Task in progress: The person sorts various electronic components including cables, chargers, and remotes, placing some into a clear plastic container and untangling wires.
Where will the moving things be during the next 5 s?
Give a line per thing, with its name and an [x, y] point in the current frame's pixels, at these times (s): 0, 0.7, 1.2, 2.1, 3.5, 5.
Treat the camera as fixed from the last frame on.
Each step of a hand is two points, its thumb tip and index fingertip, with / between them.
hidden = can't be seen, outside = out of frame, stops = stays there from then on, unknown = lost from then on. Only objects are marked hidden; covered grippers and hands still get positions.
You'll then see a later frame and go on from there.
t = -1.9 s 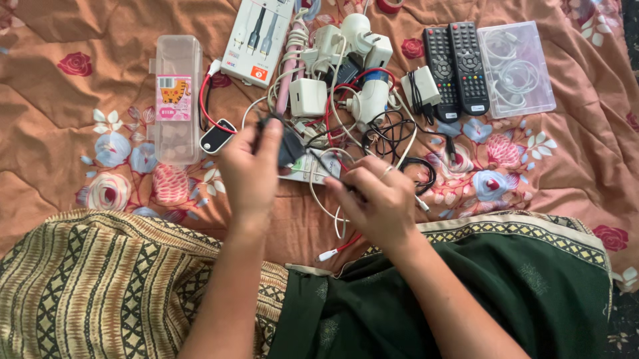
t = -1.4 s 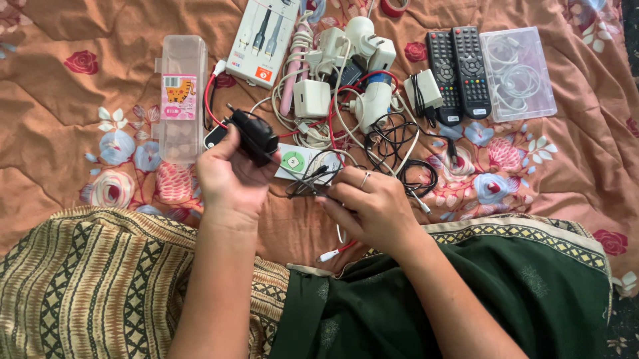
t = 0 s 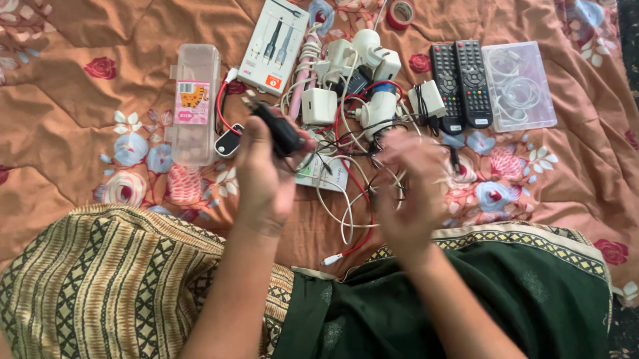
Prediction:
black power adapter with cord: [280, 132] [306, 146] [354, 200] [301, 150] [286, 143] [241, 143]
left hand: [250, 122]/[275, 120] [297, 126]/[304, 133] [373, 181]/[360, 176] [298, 134]/[291, 133] [254, 117]/[273, 121] [209, 123]/[223, 129]
right hand: [385, 173]/[389, 155] [317, 206]/[315, 215] [373, 151]/[364, 156] [323, 194]/[321, 178] [331, 199]/[328, 157] [422, 156]/[419, 111]

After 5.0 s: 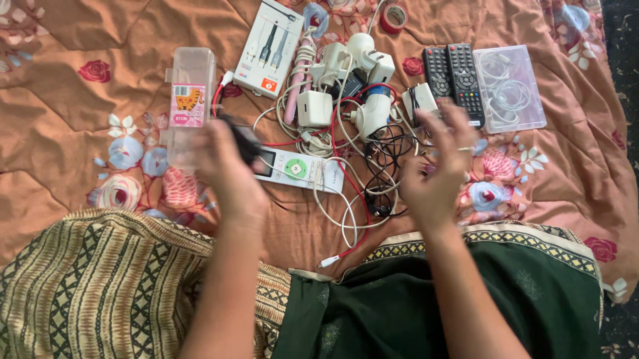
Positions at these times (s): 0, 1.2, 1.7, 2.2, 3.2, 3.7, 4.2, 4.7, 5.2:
black power adapter with cord: [243, 143] [313, 154] [348, 197] [324, 171] [301, 169] [346, 205] [340, 193] [310, 165] [296, 164]
left hand: [211, 123]/[224, 129] [300, 131]/[301, 128] [361, 179]/[352, 167] [337, 160]/[327, 153] [285, 145]/[296, 150] [351, 176]/[361, 169] [356, 179]/[345, 186] [298, 144]/[306, 146] [274, 145]/[289, 151]
right hand: [423, 157]/[421, 112] [331, 196]/[324, 206] [367, 167]/[364, 157] [370, 156]/[376, 156] [332, 206]/[323, 194] [368, 177]/[365, 168] [368, 162]/[380, 158] [326, 187]/[330, 176] [317, 202]/[311, 182]

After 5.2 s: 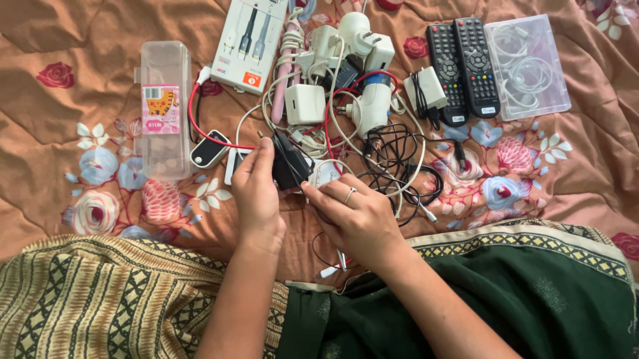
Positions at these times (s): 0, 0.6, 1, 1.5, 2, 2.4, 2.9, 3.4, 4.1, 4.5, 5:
black power adapter with cord: [289, 163] [214, 156] [198, 155] [243, 155] [282, 154] [304, 166] [347, 185] [344, 172] [336, 161] [338, 158] [330, 154]
left hand: [264, 140]/[280, 146] [206, 138]/[226, 134] [182, 135]/[203, 133] [214, 131]/[247, 136] [245, 138]/[270, 139] [276, 139]/[297, 149] [350, 155]/[345, 158] [367, 163]/[348, 150] [356, 155]/[339, 141] [358, 156]/[332, 141] [334, 132]/[316, 144]
right hand: [313, 206]/[304, 185] [364, 166]/[359, 155] [515, 112]/[508, 116] [411, 153]/[445, 124] [321, 196]/[322, 191] [336, 193]/[330, 182] [376, 148]/[392, 144] [378, 142]/[379, 147] [371, 129]/[366, 141] [372, 123]/[364, 144] [350, 147]/[351, 147]

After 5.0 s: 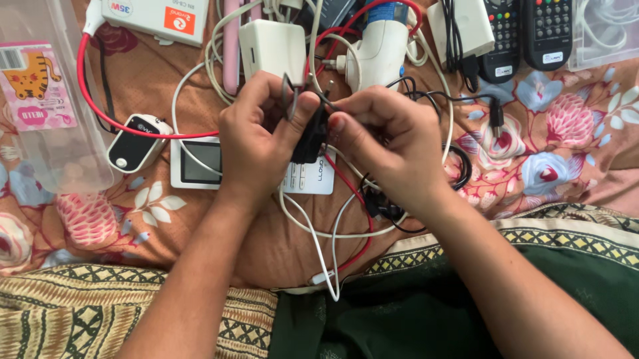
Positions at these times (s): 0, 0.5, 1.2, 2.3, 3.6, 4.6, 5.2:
black power adapter with cord: [310, 130] [280, 107] [261, 96] [283, 103] [290, 110] outside outside
left hand: [314, 97]/[289, 111] [245, 81]/[251, 94] [210, 66]/[237, 84] [247, 59]/[254, 92] [274, 59]/[258, 64] outside outside
right hand: [339, 122]/[339, 119] [298, 184]/[300, 173] [301, 156]/[299, 151] [309, 145]/[321, 142] [309, 153]/[317, 142] [592, 91]/[602, 75] outside

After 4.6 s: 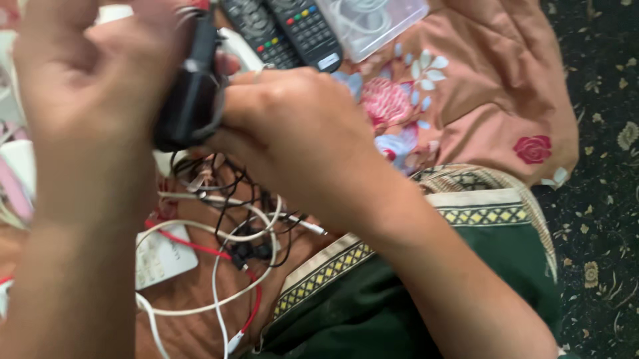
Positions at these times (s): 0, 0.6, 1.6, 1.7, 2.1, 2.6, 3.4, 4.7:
black power adapter with cord: [190, 85] [386, 15] [424, 28] [418, 25] outside outside [117, 203] [125, 198]
left hand: [161, 28]/[161, 10] outside [445, 37]/outside [437, 32]/outside outside outside [118, 188]/[108, 174] [144, 183]/[127, 167]
right hand: [205, 143]/[205, 129] [404, 58]/[401, 47] outside outside outside [304, 115]/[306, 115] [229, 156]/[255, 143] outside

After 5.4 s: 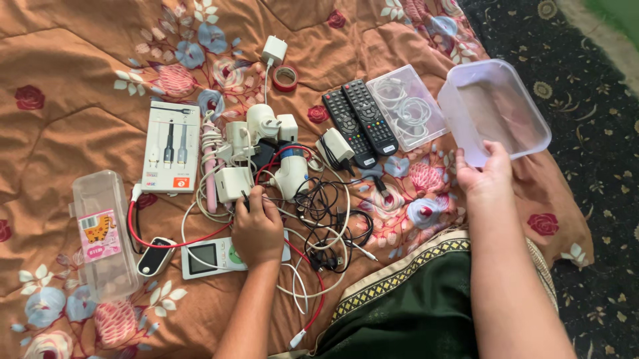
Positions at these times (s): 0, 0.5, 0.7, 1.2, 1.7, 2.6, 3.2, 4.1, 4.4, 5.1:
black power adapter with cord: [251, 204] [251, 201] [258, 206] [252, 229] [251, 225] [211, 208] [291, 235] [302, 248] [288, 243] [278, 229]
empty clear plastic tub: [494, 112] [481, 109] stops
left hand: [264, 198]/[257, 188] [264, 195]/[258, 185] [272, 200]/[259, 186] [269, 237]/[244, 190] [266, 234]/[260, 219] [193, 206]/[209, 198] [286, 228]/[298, 227] [309, 239]/[308, 234] [296, 231]/[291, 229] [290, 226]/[284, 214]
right hand: [488, 140]/[481, 137] [407, 161]/[404, 149] [327, 206]/[328, 167] [276, 227]/[268, 207] [273, 235]/[278, 234] [259, 258]/[268, 254] [302, 210]/[293, 205] [311, 180]/[312, 172] [321, 178]/[322, 177] [287, 206]/[290, 201]

